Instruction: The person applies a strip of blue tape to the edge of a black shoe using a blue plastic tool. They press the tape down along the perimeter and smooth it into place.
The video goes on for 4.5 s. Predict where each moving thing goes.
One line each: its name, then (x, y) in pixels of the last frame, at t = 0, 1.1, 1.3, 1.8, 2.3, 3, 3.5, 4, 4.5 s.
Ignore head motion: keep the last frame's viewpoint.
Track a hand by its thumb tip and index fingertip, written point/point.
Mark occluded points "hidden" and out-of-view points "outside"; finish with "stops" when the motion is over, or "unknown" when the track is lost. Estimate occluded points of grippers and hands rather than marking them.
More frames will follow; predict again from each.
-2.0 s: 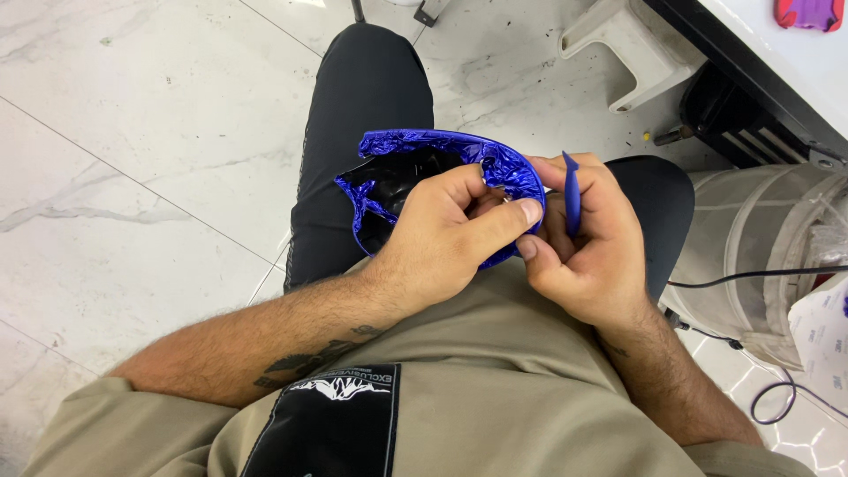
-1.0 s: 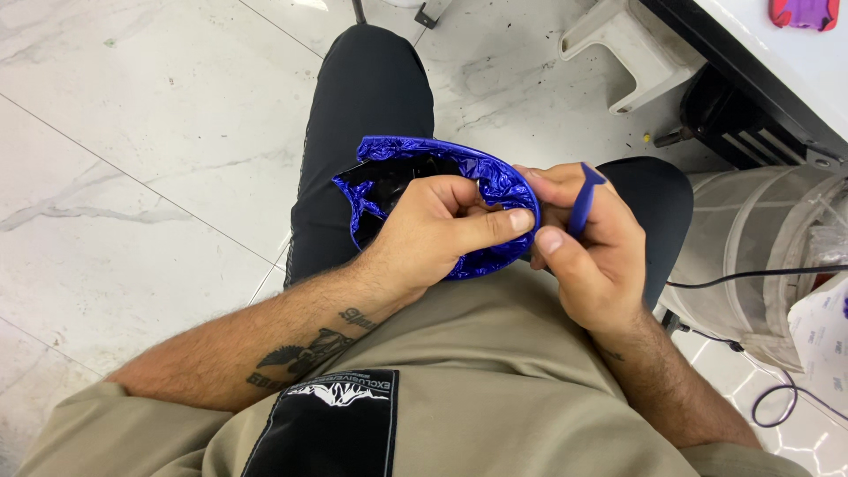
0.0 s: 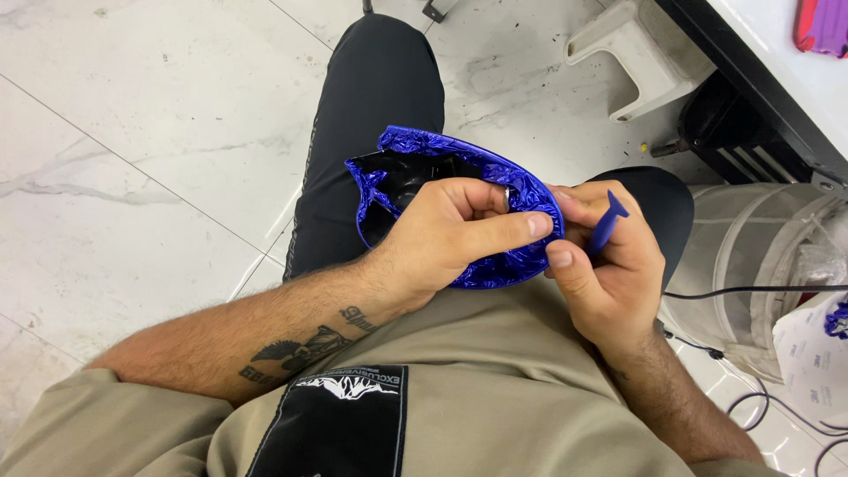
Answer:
black shell wrapped in shiny blue film: (450, 201) (448, 202) (448, 203) (446, 204) (446, 208) (442, 208) (442, 209) (444, 211) (409, 154)
blue plastic tucking tool: (606, 225) (610, 215) (605, 234) (600, 237) (592, 240) (583, 236) (596, 238) (611, 214) (522, 141)
left hand: (544, 221)/(547, 228) (535, 226)/(522, 241) (531, 243)/(521, 248) (528, 253)/(539, 250) (537, 258)/(522, 267) (523, 251)/(530, 245) (530, 252)/(524, 250) (542, 265)/(491, 272) (469, 259)/(447, 253)
right hand: (558, 247)/(558, 199) (570, 246)/(553, 210) (543, 273)/(550, 218) (525, 274)/(547, 222) (523, 272)/(542, 225) (518, 274)/(534, 225) (539, 260)/(542, 229) (544, 226)/(555, 243) (507, 163)/(489, 131)

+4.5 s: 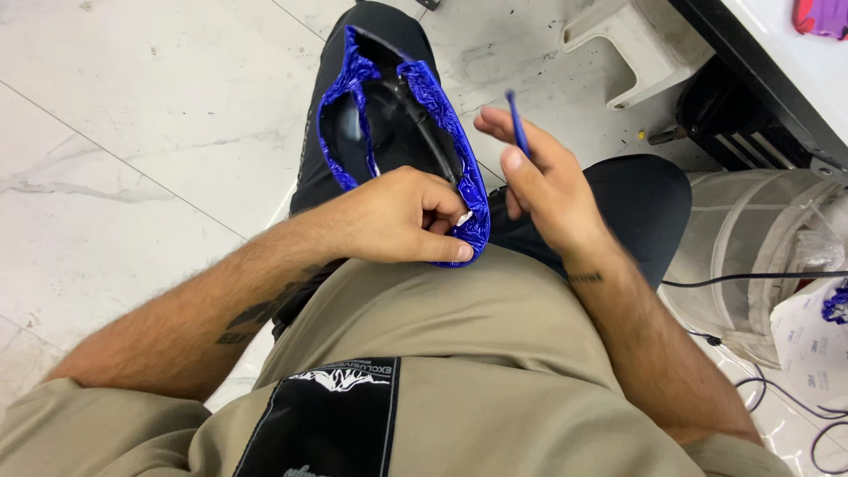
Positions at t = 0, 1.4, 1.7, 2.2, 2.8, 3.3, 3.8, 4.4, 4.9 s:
black shell wrapped in shiny blue film: (401, 143) (398, 160) (409, 152) (412, 152) (413, 152) (411, 150) (420, 139) stops
blue plastic tucking tool: (518, 127) (449, 125) (462, 116) (466, 114) (469, 115) (471, 110) (479, 103) (461, 62) (461, 67)
left hand: (465, 250)/(442, 244) (478, 253)/(459, 233) (481, 250)/(466, 230) (475, 233)/(459, 239) (478, 241)/(462, 239) (476, 254)/(463, 240) (483, 252)/(469, 229) (470, 197)/(450, 199) (456, 191)/(434, 196)
right hand: (502, 151)/(484, 118) (451, 148)/(433, 104) (463, 136)/(444, 101) (466, 148)/(459, 119) (469, 149)/(463, 126) (469, 147)/(464, 127) (479, 139)/(469, 123) (460, 99)/(452, 59) (455, 100)/(441, 57)

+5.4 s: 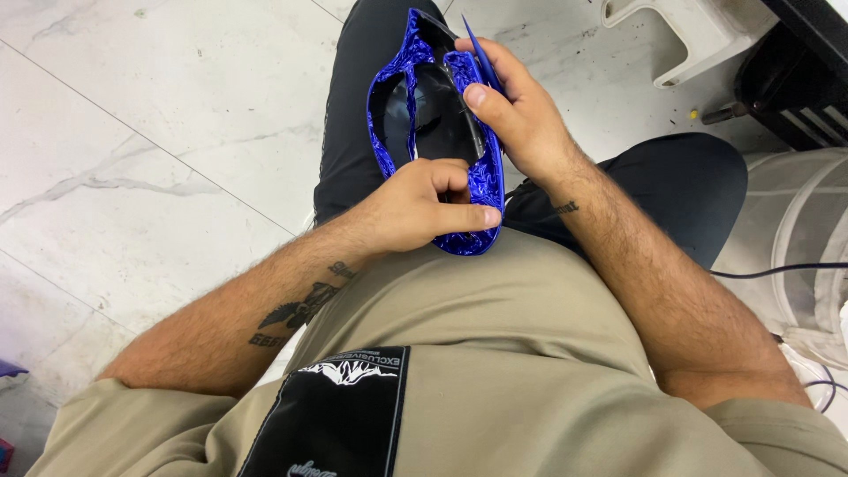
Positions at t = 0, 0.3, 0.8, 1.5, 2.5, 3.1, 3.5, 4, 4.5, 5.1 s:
blue plastic tucking tool: (481, 56) (483, 60) (487, 63) (487, 66) (484, 65) (486, 63) (485, 64) (485, 62) (485, 67) (542, 113)
left hand: (498, 217)/(476, 220) (498, 211)/(465, 221) (488, 213)/(457, 217) (488, 228)/(463, 224) (491, 234)/(464, 222) (494, 216)/(470, 218) (497, 214)/(475, 215) (496, 203)/(479, 205) (492, 201)/(463, 204) (493, 199)/(483, 200)
right hand: (470, 89)/(461, 44) (472, 95)/(463, 50) (472, 98)/(465, 54) (478, 97)/(468, 56) (475, 98)/(464, 55) (482, 98)/(466, 60) (482, 97)/(466, 59) (481, 98)/(465, 59) (480, 99)/(467, 59) (520, 137)/(511, 99)

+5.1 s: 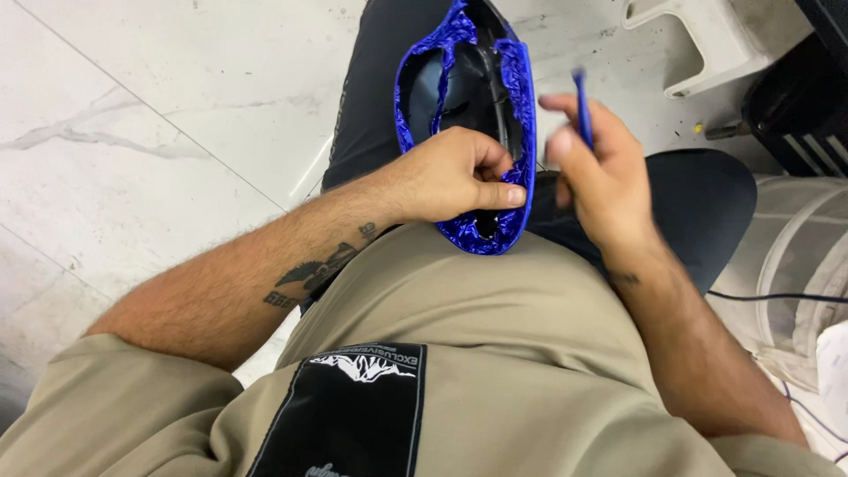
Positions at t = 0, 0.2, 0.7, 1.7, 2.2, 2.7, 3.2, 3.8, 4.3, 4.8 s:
black shell wrapped in shiny blue film: (466, 122) (468, 125) (474, 111) (488, 135) (485, 87) (491, 103) (498, 109) (496, 108) (505, 111) (510, 111)
blue plastic tucking tool: (583, 111) (565, 178) (551, 8) (574, 179) (575, 150) (514, 66) (516, 68) (518, 68) (522, 62) (550, 63)
left hand: (518, 196)/(507, 195) (520, 201)/(513, 200) (523, 188)/(512, 179) (449, 225)/(406, 99) (431, 8)/outside (473, 13)/outside (484, 28)/outside (486, 22)/outside (489, 15)/outside (467, 111)/outside
right hand: (558, 134)/(549, 93) (533, 208)/(547, 127) (529, 30)/outside (520, 202)/(557, 155) (471, 180)/(460, 144) (433, 113)/(441, 125) (435, 114)/(446, 115) (445, 99)/(444, 105) (447, 96)/(461, 116) (458, 119)/(477, 132)

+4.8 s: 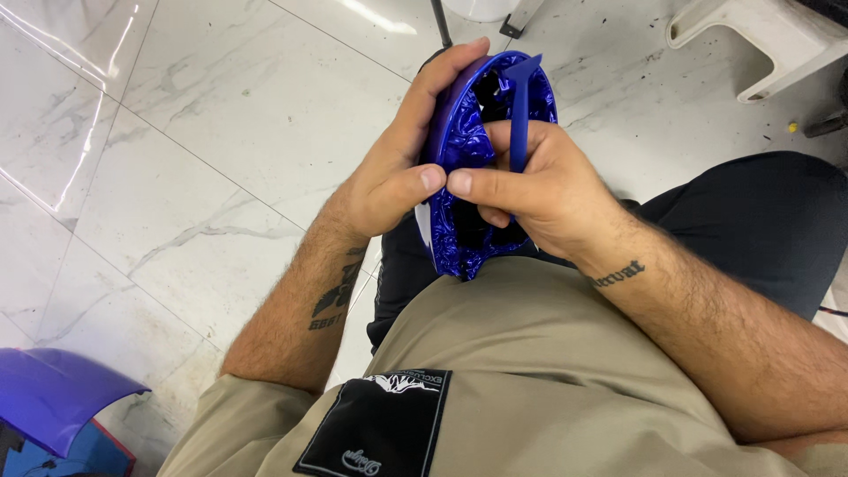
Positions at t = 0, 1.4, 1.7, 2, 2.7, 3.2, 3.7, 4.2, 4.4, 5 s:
blue plastic tucking tool: (519, 119) (517, 124) (546, 119) (543, 110) (535, 124) (501, 143) (498, 167) (510, 159) (496, 168) (492, 165)
left hand: (442, 170)/(477, 48) (443, 174)/(476, 61) (441, 173)/(473, 58) (449, 175)/(483, 61) (454, 173)/(483, 66) (423, 154)/(470, 56) (446, 164)/(479, 67) (444, 170)/(483, 70) (443, 168)/(479, 71) (454, 165)/(482, 73)
right hand: (453, 175)/(473, 182) (447, 175)/(471, 189) (460, 169)/(457, 151) (463, 160)/(462, 163) (463, 154)/(470, 163) (454, 183)/(459, 178) (453, 200)/(475, 208) (448, 208)/(480, 215) (446, 206)/(459, 206) (449, 198)/(466, 201)

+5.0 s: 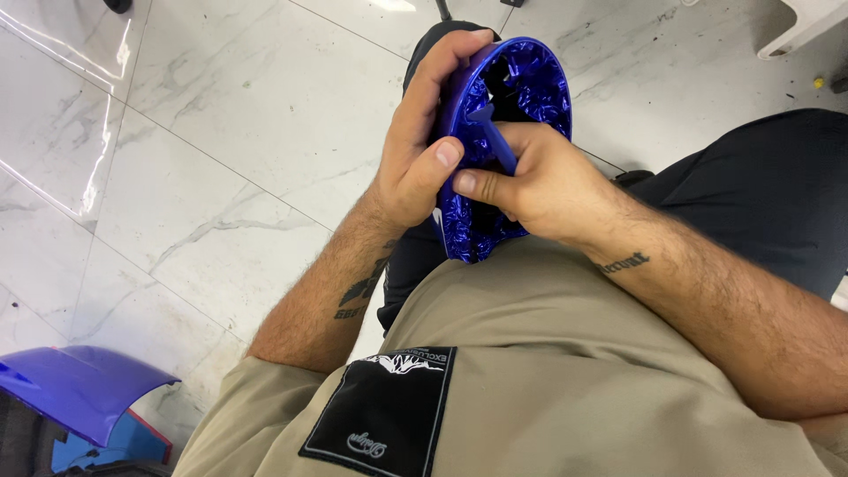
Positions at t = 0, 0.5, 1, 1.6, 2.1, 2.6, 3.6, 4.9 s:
black shell wrapped in shiny blue film: (502, 147) (500, 146) (505, 149) (514, 147) (512, 143) (514, 137) (519, 142) (523, 141)
blue plastic tucking tool: (496, 139) (514, 120) (512, 130) (528, 107) (526, 114) (532, 98) (536, 118) (536, 143)
left hand: (454, 140)/(479, 39) (427, 129)/(477, 36) (440, 136)/(483, 40) (456, 135)/(501, 34) (456, 116)/(501, 27) (444, 101)/(498, 20) (500, 129)/(517, 24) (506, 125)/(529, 22)
right hand: (453, 177)/(471, 179) (447, 177)/(450, 150) (456, 164)/(478, 174) (463, 153)/(488, 163) (465, 162)/(486, 156) (476, 148)/(492, 154) (493, 166)/(507, 163) (486, 199)/(513, 197)

